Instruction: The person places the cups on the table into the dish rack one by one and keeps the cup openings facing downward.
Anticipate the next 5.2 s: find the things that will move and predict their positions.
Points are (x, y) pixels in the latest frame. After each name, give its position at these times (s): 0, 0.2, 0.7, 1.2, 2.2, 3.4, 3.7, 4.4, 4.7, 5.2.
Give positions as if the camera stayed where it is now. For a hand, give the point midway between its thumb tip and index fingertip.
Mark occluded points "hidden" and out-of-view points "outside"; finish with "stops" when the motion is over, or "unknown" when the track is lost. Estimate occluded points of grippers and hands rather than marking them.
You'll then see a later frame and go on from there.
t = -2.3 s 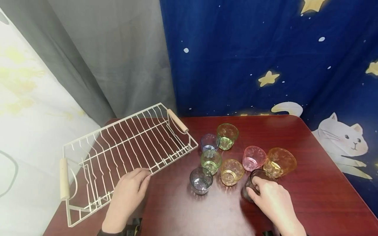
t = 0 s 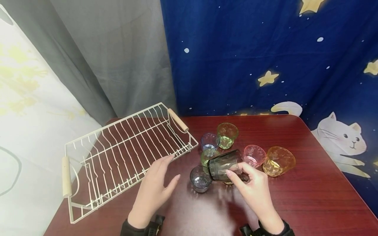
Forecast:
wide dark gray cup: (226, 166) (220, 166) (210, 167) (208, 169) (205, 169) (179, 162) (168, 157) (147, 149) (139, 145) (126, 141)
left hand: (179, 165) (187, 168) (202, 172) (201, 167) (198, 166) (174, 152) (165, 148) (145, 141) (137, 137) (124, 131)
right hand: (232, 173) (226, 174) (220, 174) (218, 176) (217, 178) (217, 179) (223, 173) (227, 171) (227, 172) (226, 173)

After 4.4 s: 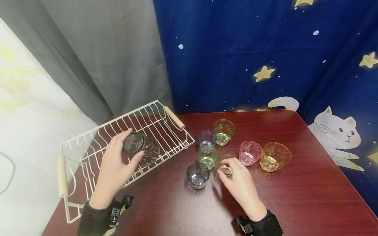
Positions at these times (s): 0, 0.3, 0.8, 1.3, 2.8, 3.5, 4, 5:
wide dark gray cup: (142, 148) (134, 144) (121, 140) (111, 139) (92, 144) (91, 148) stops
left hand: (140, 140) (132, 136) (118, 131) (107, 129) (89, 132) (89, 138) (93, 140) (90, 135)

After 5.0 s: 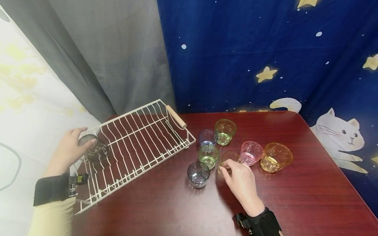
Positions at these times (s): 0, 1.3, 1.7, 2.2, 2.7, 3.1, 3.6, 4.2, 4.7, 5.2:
small amber cup: (229, 162) (227, 159) (225, 159) (220, 159) (214, 161) (212, 161) (208, 164) (204, 166) stops
left hand: (94, 133) (135, 141) (150, 147) (164, 155) (174, 159) (184, 162) (195, 165) (198, 164) (197, 163) (194, 160)
right hand: (225, 168) (227, 163) (225, 165) (223, 166) (220, 169) (219, 171) (217, 172) (215, 175) (213, 175) (212, 175)

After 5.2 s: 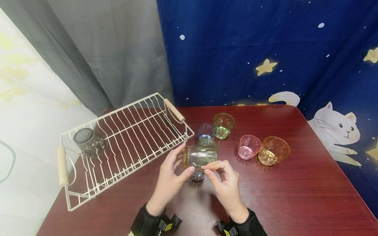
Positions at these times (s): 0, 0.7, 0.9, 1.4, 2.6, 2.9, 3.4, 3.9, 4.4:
small amber cup: (201, 158) (197, 156) (196, 156) (188, 153) (150, 130) (141, 126) (134, 123) (127, 122) (122, 123)
left hand: (193, 155) (190, 152) (189, 152) (183, 147) (148, 123) (137, 119) (131, 117) (124, 115) (119, 116)
right hand: (211, 170) (208, 171) (207, 171) (199, 171) (193, 173) stops

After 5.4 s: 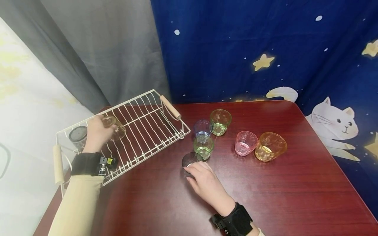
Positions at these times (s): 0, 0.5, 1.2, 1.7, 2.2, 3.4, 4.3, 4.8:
narrow dark gray cup: (191, 162) (191, 162) (189, 162) (191, 162) (190, 161) (190, 156) (191, 154) (187, 156)
left hand: (112, 121) (111, 123) (109, 123) (109, 116) (121, 114) (159, 140) (173, 148) (181, 151)
right hand: (188, 173) (188, 173) (189, 173) (190, 172) (192, 167) (197, 164) (202, 165) (199, 168)

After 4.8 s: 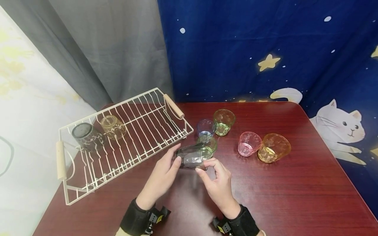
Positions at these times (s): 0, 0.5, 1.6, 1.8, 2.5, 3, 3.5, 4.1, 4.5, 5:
narrow dark gray cup: (192, 156) (191, 157) (190, 156) (190, 154) (188, 151) (176, 142) (165, 132) (153, 127) (147, 124) (138, 119)
left hand: (184, 150) (187, 149) (185, 146) (184, 146) (182, 142) (172, 134) (163, 125) (153, 120) (146, 117) (138, 110)
right hand: (202, 168) (202, 169) (199, 169) (198, 169) (199, 168) (213, 157) (241, 143) (269, 138) (271, 142) (271, 145)

